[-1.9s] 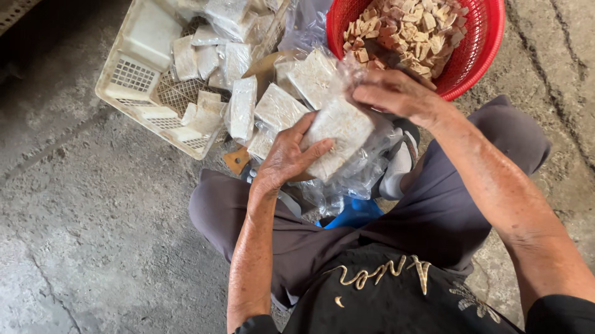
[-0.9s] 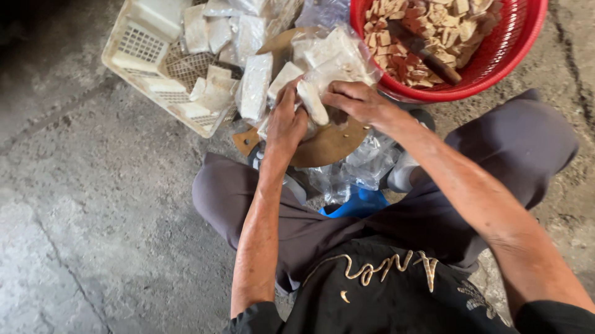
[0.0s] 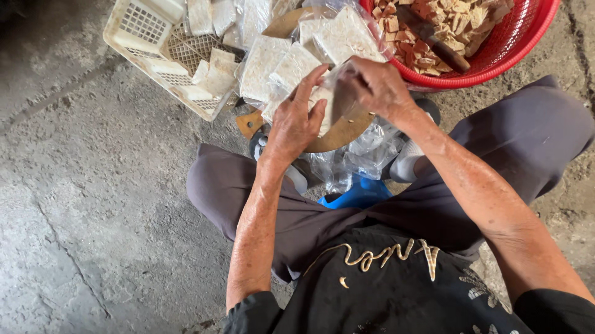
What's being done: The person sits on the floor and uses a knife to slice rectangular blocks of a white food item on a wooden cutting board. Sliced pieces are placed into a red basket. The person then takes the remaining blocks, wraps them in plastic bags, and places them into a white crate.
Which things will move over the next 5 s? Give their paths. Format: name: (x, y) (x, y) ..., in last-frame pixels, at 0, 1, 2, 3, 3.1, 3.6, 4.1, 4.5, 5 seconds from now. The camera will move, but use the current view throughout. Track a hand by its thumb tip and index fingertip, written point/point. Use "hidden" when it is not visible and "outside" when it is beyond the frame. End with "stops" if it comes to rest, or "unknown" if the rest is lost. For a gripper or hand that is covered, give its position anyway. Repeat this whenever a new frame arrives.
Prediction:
white food block: (321, 107) (322, 85) (356, 106) hidden hidden (216, 81) stops
clear plastic bag: (338, 85) (342, 47) (454, 18) hidden hidden hidden hidden hidden hidden
plastic-wrapped white block: (296, 71) (296, 71) (296, 71) (296, 71) (296, 71) (296, 71) (345, 87) (407, 88) (404, 81)
left hand: (323, 100)/(320, 64) (301, 91)/(288, 56) (323, 114)/(323, 82) (191, 86)/(187, 72) (195, 78)/(189, 67) (298, 83)/(286, 62) (306, 86)/(286, 66) (339, 98)/(343, 76) (356, 80)/(363, 69)
right hand: (343, 77)/(346, 72) (370, 70)/(369, 71) outside (383, 161)/(375, 146) (383, 159)/(376, 144) (388, 140)/(381, 123) (393, 119)/(391, 95) (415, 87)/(406, 58) (414, 67)/(406, 62)

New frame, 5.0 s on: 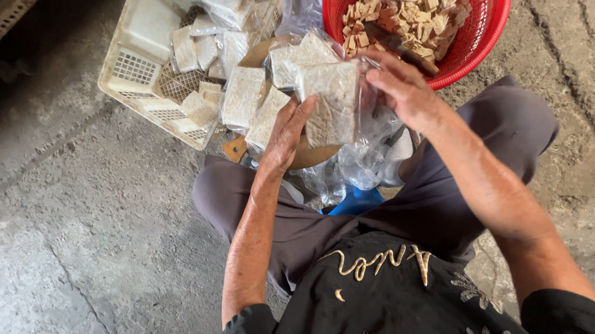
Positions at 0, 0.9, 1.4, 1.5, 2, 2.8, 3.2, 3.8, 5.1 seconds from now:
plastic-wrapped white block: (329, 102) (316, 106) (289, 117) (293, 116) (256, 98) (248, 91) (253, 88) (237, 82) (241, 91)
large wooden-handled knife: (398, 47) (398, 47) (398, 47) (398, 47) (379, 44) (370, 70) (322, 123) (293, 144) (340, 104)
left hand: (311, 99)/(320, 87) (294, 93)/(294, 79) (270, 98)/(329, 90) (278, 99)/(333, 88) (237, 106)/(234, 90) (230, 100)/(226, 84) (234, 99)/(230, 86) (219, 98)/(215, 84) (218, 104)/(215, 91)
right hand: (364, 81)/(359, 76) (356, 89)/(352, 89) (392, 52)/(386, 44) (401, 48)/(404, 29) (401, 65)/(400, 51) (429, 113)/(411, 101) (387, 175)/(388, 140) (375, 181)/(367, 158) (411, 140)/(416, 117)

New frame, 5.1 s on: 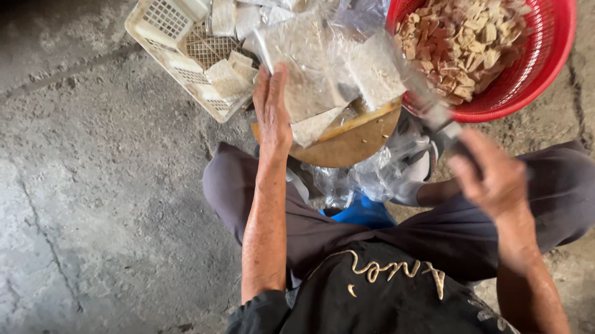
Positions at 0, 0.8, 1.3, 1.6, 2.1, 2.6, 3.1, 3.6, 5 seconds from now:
plastic-wrapped white block: (299, 67) (294, 59) (304, 61) (304, 57) (311, 62) (319, 71) (335, 66) (359, 97) (391, 128)
large wooden-handled knife: (428, 104) (363, 117) (369, 110) (361, 120) (364, 95) (355, 59) (470, 78) hidden hidden
left hand: (277, 73)/(269, 60) (281, 67)/(263, 58) (290, 67)/(282, 51) (289, 65)/(277, 51) (297, 66)/(278, 50) (304, 58)/(305, 60) (315, 59)/(314, 52) (348, 86)/(344, 66) (386, 117)/(391, 89)
right hand: (455, 157)/(468, 136) (409, 179)/(418, 154) (411, 180)/(420, 154) (402, 184)/(412, 161) (397, 165)/(408, 143) (396, 126)/(403, 100) (479, 134)/(493, 113) (392, 116)/(396, 84) (386, 85)/(387, 66)

